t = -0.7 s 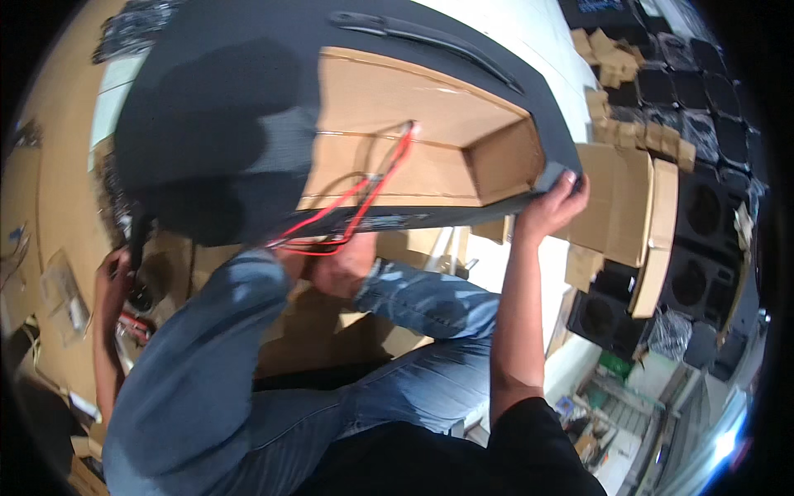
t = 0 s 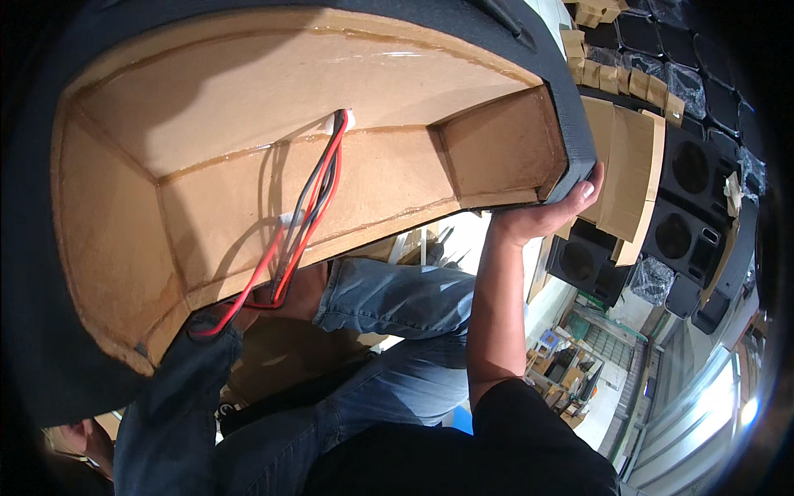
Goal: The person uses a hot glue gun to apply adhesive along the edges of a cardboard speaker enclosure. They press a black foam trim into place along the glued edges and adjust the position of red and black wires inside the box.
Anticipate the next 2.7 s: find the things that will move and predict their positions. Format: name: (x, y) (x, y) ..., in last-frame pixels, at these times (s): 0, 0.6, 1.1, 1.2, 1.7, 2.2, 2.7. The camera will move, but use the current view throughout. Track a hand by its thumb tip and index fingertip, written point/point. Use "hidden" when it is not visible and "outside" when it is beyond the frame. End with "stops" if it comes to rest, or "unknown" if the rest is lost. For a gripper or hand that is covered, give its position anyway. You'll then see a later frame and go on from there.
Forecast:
black speaker enclosure with brown interior and red wires: (292, 174) (280, 164) (311, 166) (296, 123) stops
right hand: (590, 187)/(596, 156) (579, 181)/(591, 159) (516, 186)/(563, 171) (472, 231)/(504, 209) (455, 225)/(453, 215) (423, 241)/(424, 228) (419, 249)/(421, 235)

